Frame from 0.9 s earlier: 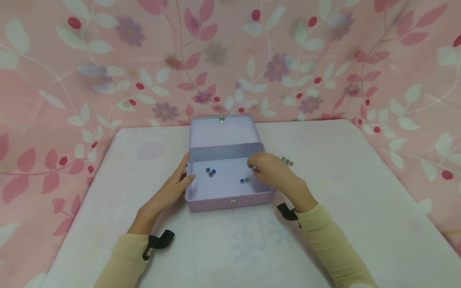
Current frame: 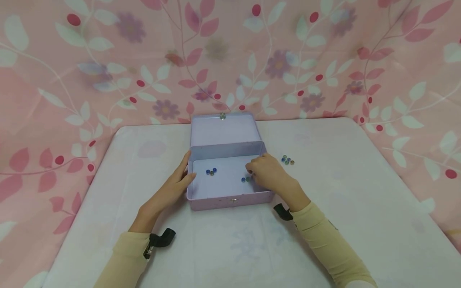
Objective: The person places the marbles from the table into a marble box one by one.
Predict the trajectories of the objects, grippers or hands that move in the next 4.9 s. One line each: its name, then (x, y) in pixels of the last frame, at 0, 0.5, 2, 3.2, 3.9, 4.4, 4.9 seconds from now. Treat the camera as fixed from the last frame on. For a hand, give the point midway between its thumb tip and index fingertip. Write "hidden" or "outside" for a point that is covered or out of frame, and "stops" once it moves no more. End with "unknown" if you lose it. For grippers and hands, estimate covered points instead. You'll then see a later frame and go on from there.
amber glass marble: (292, 162) hidden hidden (282, 150) (261, 159) (249, 171) (247, 173)
right hand: (251, 173) (258, 160) (292, 163) (279, 150) (257, 161) (249, 174) (251, 176)

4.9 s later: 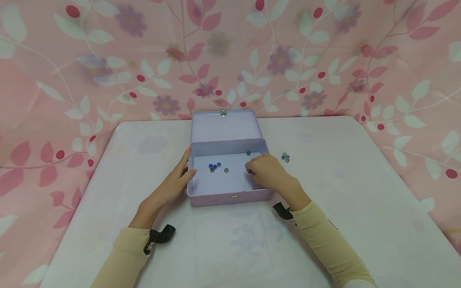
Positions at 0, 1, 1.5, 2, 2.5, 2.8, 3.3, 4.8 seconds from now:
amber glass marble: (243, 167) (230, 164) stops
teal glass marble: (287, 160) (287, 160) (287, 160) (287, 160) (288, 156) (288, 157) (287, 156) (250, 167)
right hand: (251, 173) (253, 163) (273, 150) (288, 151) (288, 158) (287, 159) (287, 157) (247, 170)

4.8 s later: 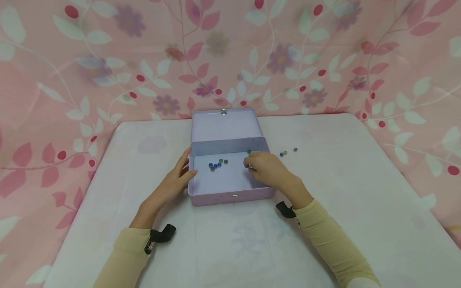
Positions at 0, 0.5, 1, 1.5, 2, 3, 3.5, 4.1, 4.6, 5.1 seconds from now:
light green glass marble: (285, 152) (285, 152) (285, 152) (285, 152) (285, 152) (285, 152) (289, 153) (283, 147) (264, 151) (252, 162)
right hand: (247, 169) (248, 171) (250, 171) (250, 163) (262, 150) (285, 152) (286, 155) (279, 149) (260, 154) (248, 165)

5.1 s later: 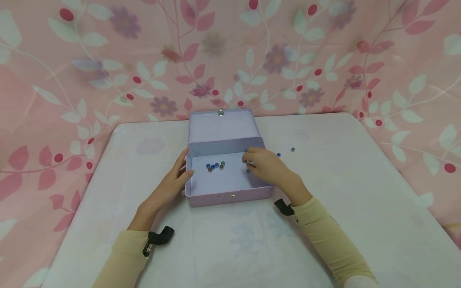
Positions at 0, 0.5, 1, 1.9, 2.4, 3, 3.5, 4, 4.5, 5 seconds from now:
blue glass marble: (279, 154) (279, 154) (279, 154) (279, 154) (279, 154) (278, 153) (280, 153) (275, 145) (258, 155) (247, 165)
right hand: (245, 165) (246, 169) (246, 167) (263, 147) (276, 147) (277, 155) (278, 155) (269, 145) (251, 157) (246, 168)

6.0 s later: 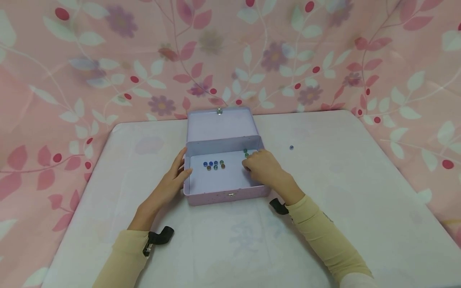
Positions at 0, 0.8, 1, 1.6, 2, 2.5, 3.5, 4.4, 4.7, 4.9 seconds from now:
gray-blue glass marble: (291, 147) hidden hidden (292, 145) (292, 147) (285, 142) (246, 164) (233, 173) stops
right hand: (250, 170) (273, 139) (285, 138) (292, 147) (291, 151) (282, 145) (244, 165) stops

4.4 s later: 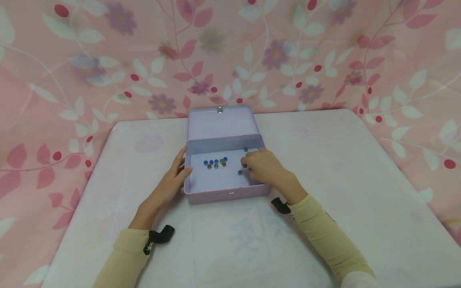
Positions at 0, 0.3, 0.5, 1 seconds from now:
right hand: (246, 169) (247, 168) (246, 168) (246, 159)

